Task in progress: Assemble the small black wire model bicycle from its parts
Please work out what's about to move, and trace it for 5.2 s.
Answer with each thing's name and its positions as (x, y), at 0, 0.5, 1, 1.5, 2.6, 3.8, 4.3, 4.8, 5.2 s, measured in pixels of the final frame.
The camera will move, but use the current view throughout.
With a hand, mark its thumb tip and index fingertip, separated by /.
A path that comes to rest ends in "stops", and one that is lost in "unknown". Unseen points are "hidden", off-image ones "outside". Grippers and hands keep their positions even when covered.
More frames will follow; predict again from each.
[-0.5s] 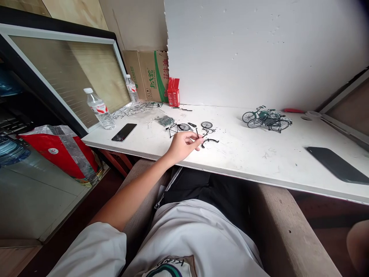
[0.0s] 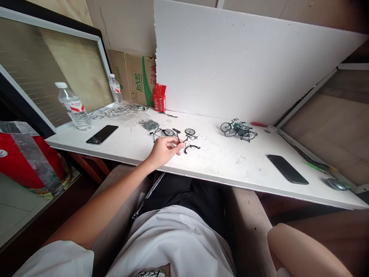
partly built black model bicycle frame with wheel: (163, 133) (163, 133) (163, 133) (163, 133) (164, 132) (178, 130) (184, 131) (182, 131) (181, 132)
small thin screwdriver: hidden (293, 194) (201, 149) stops
left hand: (188, 144)/(183, 147) (189, 150)/(185, 151) (187, 146)/(184, 148) (184, 152)/(181, 150) (157, 136)/(154, 137) (177, 139)/(174, 134) (184, 142)/(182, 138) (185, 145)/(182, 139) (186, 147)/(182, 142)

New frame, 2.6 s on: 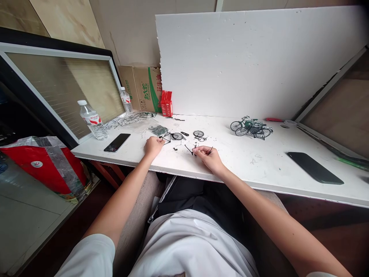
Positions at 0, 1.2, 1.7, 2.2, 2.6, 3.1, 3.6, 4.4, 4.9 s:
partly built black model bicycle frame with wheel: (172, 137) (185, 134) (191, 135) (189, 135) (188, 136) (187, 136) (186, 136) (189, 137) (191, 137)
left hand: (166, 141)/(163, 142) (185, 143)/(182, 138) (192, 145)/(190, 141) (193, 148)/(190, 142) (194, 150)/(190, 145) (194, 149)/(190, 145) (195, 151)/(190, 146) stops

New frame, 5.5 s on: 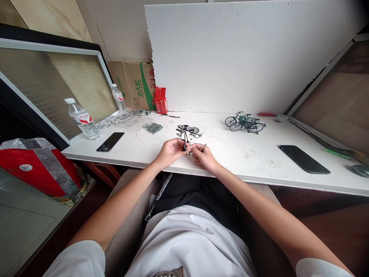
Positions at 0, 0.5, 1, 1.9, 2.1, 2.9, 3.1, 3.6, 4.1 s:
small thin screwdriver: (202, 148) (202, 149) (202, 148) (201, 148) (201, 148) (204, 144) (201, 142) (194, 141) (194, 143)
right hand: (189, 147)/(190, 151) (189, 147)/(190, 152) (190, 147)/(190, 153) (190, 147)/(190, 153) (190, 147)/(190, 153) (205, 134)/(203, 143) (200, 136)/(201, 143) (195, 141)/(195, 142) (193, 143)/(194, 143)

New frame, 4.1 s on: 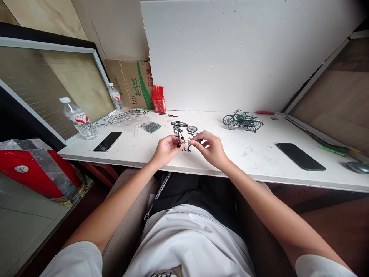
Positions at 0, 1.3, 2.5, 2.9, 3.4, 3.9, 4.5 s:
right hand: (191, 142)/(191, 142) (191, 144)/(191, 145) (193, 144)/(194, 144) (192, 145)/(193, 146) (193, 142)/(196, 148) (192, 146)/(194, 148) (192, 143)/(196, 152)

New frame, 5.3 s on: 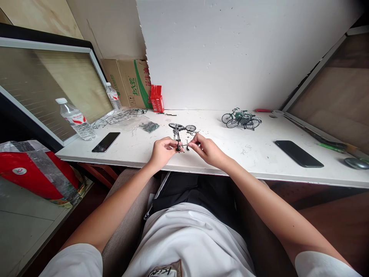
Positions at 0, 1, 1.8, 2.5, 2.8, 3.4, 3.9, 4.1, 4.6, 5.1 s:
partly built black model bicycle frame with wheel: (177, 133) (177, 132) (173, 125) (174, 125) (173, 127) stops
left hand: (185, 148)/(181, 145) (187, 148)/(182, 146) (173, 132)/(171, 134) (182, 140)/(171, 139) (183, 140)/(172, 140) (182, 140)/(171, 140) (183, 140)/(170, 140) (183, 139)/(169, 138) (183, 139)/(178, 132) (183, 138)/(179, 130)
right hand: (189, 144)/(193, 147) (190, 140)/(194, 150) (191, 140)/(192, 143) (192, 143)/(189, 142) (191, 143)/(188, 143) (190, 143)/(189, 143) (194, 140)/(189, 136) (194, 140)/(189, 135) (190, 143)/(187, 139) (191, 143)/(187, 139)

